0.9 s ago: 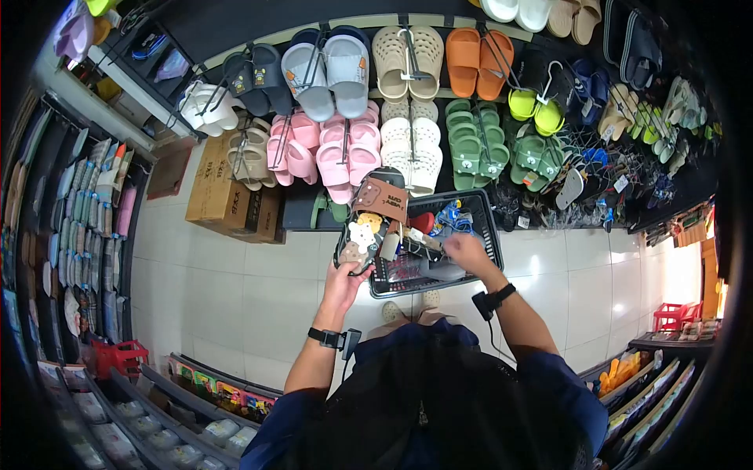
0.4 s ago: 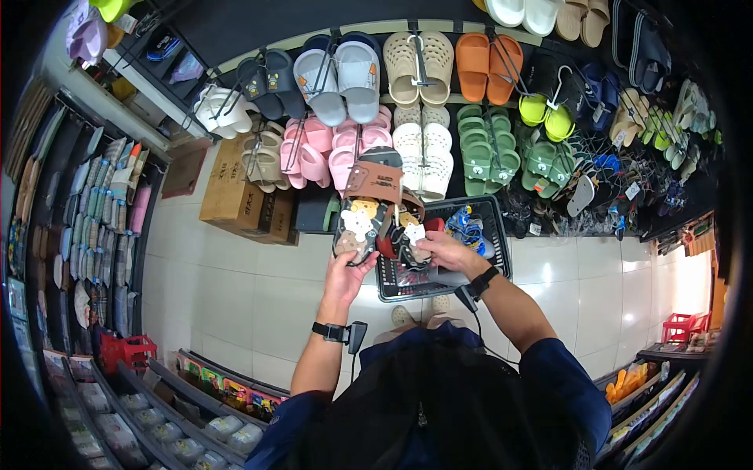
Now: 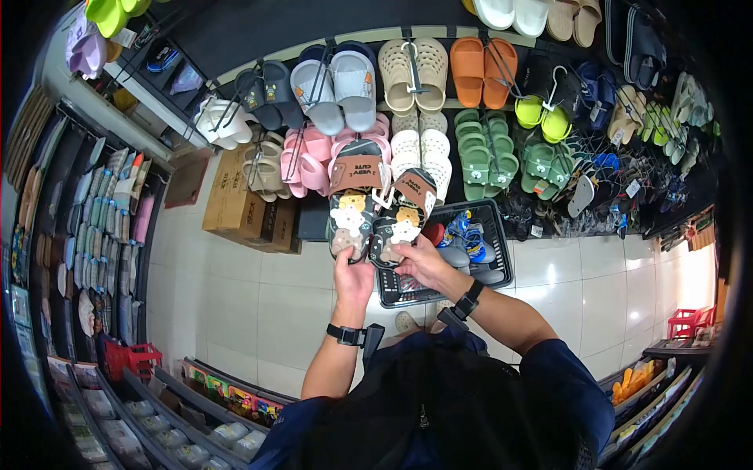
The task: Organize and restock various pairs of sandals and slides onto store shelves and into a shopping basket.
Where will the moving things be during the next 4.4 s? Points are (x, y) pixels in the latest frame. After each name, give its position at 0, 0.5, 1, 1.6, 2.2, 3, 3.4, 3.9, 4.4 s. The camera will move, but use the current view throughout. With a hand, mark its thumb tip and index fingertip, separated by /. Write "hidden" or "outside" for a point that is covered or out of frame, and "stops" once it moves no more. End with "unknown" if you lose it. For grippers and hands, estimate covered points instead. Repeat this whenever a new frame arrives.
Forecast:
pair of brown and black bear-print slides on a white hanger: (380, 209) (384, 209) (381, 210) (369, 223) (384, 237) (386, 219) (382, 198) (389, 175) (398, 158)
left hand: (350, 244)/(354, 229) (352, 236)/(345, 221) (346, 234)/(341, 221) (326, 244)/(322, 230) (342, 255)/(341, 242) (334, 233)/(338, 222) (333, 221)/(336, 208) (356, 220)/(358, 204) (392, 138)/(384, 128)
right hand: (395, 242)/(394, 233) (389, 248)/(391, 235) (385, 255)/(386, 244) (450, 184)/(449, 181) (416, 214)/(421, 216) (426, 174)/(428, 174) (426, 153)/(426, 155) (395, 129)/(402, 123) (395, 112)/(399, 104)

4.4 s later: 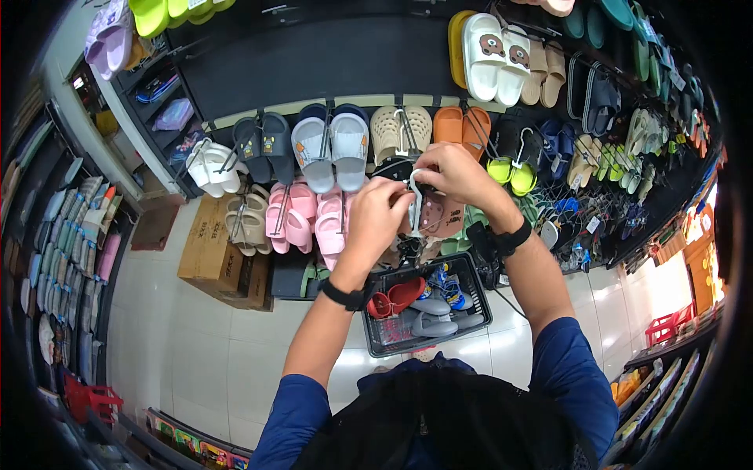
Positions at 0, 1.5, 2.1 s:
pair of brown and black bear-print slides on a white hanger: (418, 211) (422, 83) (413, 65)
left hand: (413, 195)/(405, 187) (414, 37)/(409, 46) (383, 157)/(370, 143)
right hand: (418, 173)/(420, 167) (446, 130)/(436, 128) (426, 94)/(423, 98)

